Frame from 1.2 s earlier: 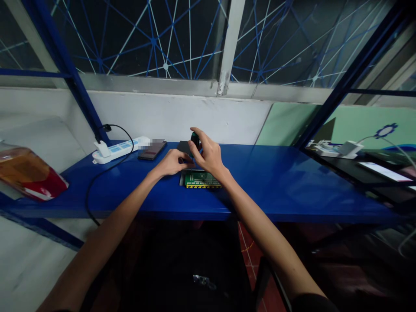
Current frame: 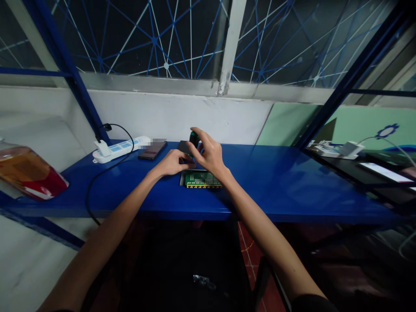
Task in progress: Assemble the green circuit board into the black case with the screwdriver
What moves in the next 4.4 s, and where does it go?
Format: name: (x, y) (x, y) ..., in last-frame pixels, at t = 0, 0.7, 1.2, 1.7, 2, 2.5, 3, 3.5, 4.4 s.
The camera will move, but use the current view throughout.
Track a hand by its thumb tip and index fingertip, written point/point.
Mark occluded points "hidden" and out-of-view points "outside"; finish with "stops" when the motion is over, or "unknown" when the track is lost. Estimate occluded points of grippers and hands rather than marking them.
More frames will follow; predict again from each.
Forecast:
left hand: (194, 167)/(195, 166) (193, 165)/(194, 165) (191, 165)/(197, 165) (193, 165)/(196, 166) (188, 187)/(196, 170) stops

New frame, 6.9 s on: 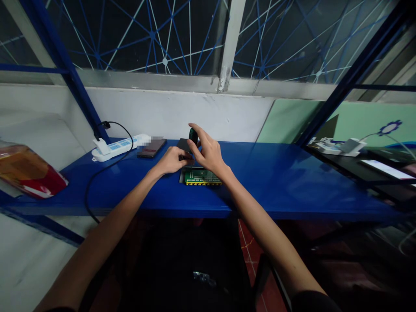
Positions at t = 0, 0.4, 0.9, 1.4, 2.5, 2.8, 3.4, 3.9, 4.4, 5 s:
left hand: (190, 162)/(194, 162) (191, 161)/(193, 162) (191, 162)/(196, 162) (192, 163)/(196, 163) (191, 174)/(191, 169) (187, 185)/(191, 169) (188, 186)/(192, 169) (188, 185)/(193, 166) (189, 185)/(192, 169) (192, 179)/(192, 168)

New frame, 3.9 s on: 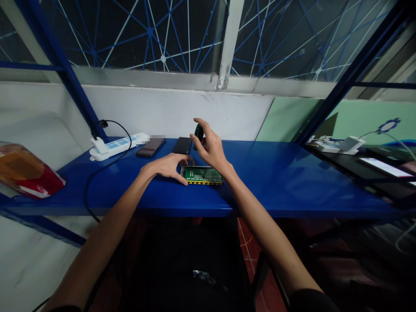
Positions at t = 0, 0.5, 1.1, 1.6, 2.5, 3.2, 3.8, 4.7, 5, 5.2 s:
green and black screwdriver: (198, 134) (199, 135) (198, 135) (199, 134) (197, 136) (196, 135) (209, 130) (219, 126) stops
left hand: (188, 184)/(193, 165) (189, 184)/(191, 168) (191, 178)/(191, 167) (189, 183)/(193, 168) (191, 168)/(191, 168) (191, 171)/(191, 171) (189, 160)/(190, 161) (189, 150)/(190, 147) stops
right hand: (194, 137)/(194, 121) (194, 136)/(194, 121) (194, 137)/(193, 121) (195, 136)/(194, 120) (193, 139)/(191, 123) (193, 138)/(191, 122) (204, 130)/(210, 109) (222, 123)/(233, 103) (216, 126)/(228, 104) (223, 122)/(232, 103)

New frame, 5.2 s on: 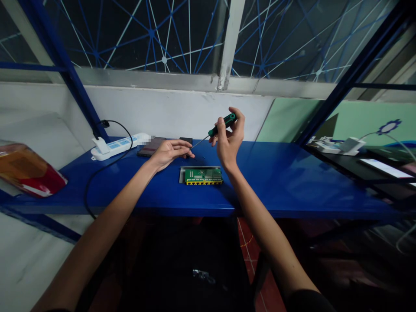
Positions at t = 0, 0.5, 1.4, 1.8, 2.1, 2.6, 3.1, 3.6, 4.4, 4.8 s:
green and black screwdriver: (219, 127) (203, 132) (196, 136) stops
left hand: (190, 150)/(192, 147) (195, 164)/(195, 165) (193, 168)/(194, 169) (194, 164)/(195, 163) (193, 164)/(196, 164) (193, 163)/(196, 162) stops
right hand: (223, 123)/(233, 104) (197, 133)/(200, 118) (193, 138)/(191, 124) stops

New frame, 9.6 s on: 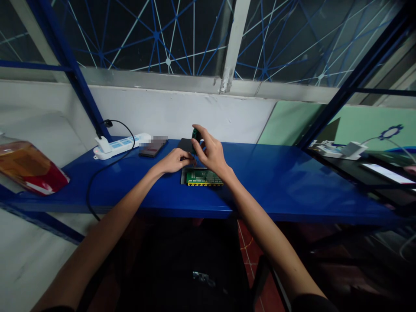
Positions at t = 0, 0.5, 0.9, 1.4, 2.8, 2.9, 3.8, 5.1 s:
green and black screwdriver: (196, 137) (202, 136) (198, 141) (197, 142) (225, 128) (226, 128) (222, 132) (215, 137)
left hand: (194, 163)/(199, 165) (187, 148)/(187, 153) (188, 151)/(186, 160) (188, 152)/(186, 162) (199, 162)/(199, 162) (203, 170)/(203, 165) (202, 185)/(207, 163) (202, 186)/(206, 167)
right hand: (195, 141)/(193, 127) (199, 138)/(202, 125) (194, 143)/(196, 134) (193, 145)/(194, 136) (226, 125)/(230, 108) (226, 126)/(231, 108) (216, 130)/(219, 120) (210, 134)/(212, 123)

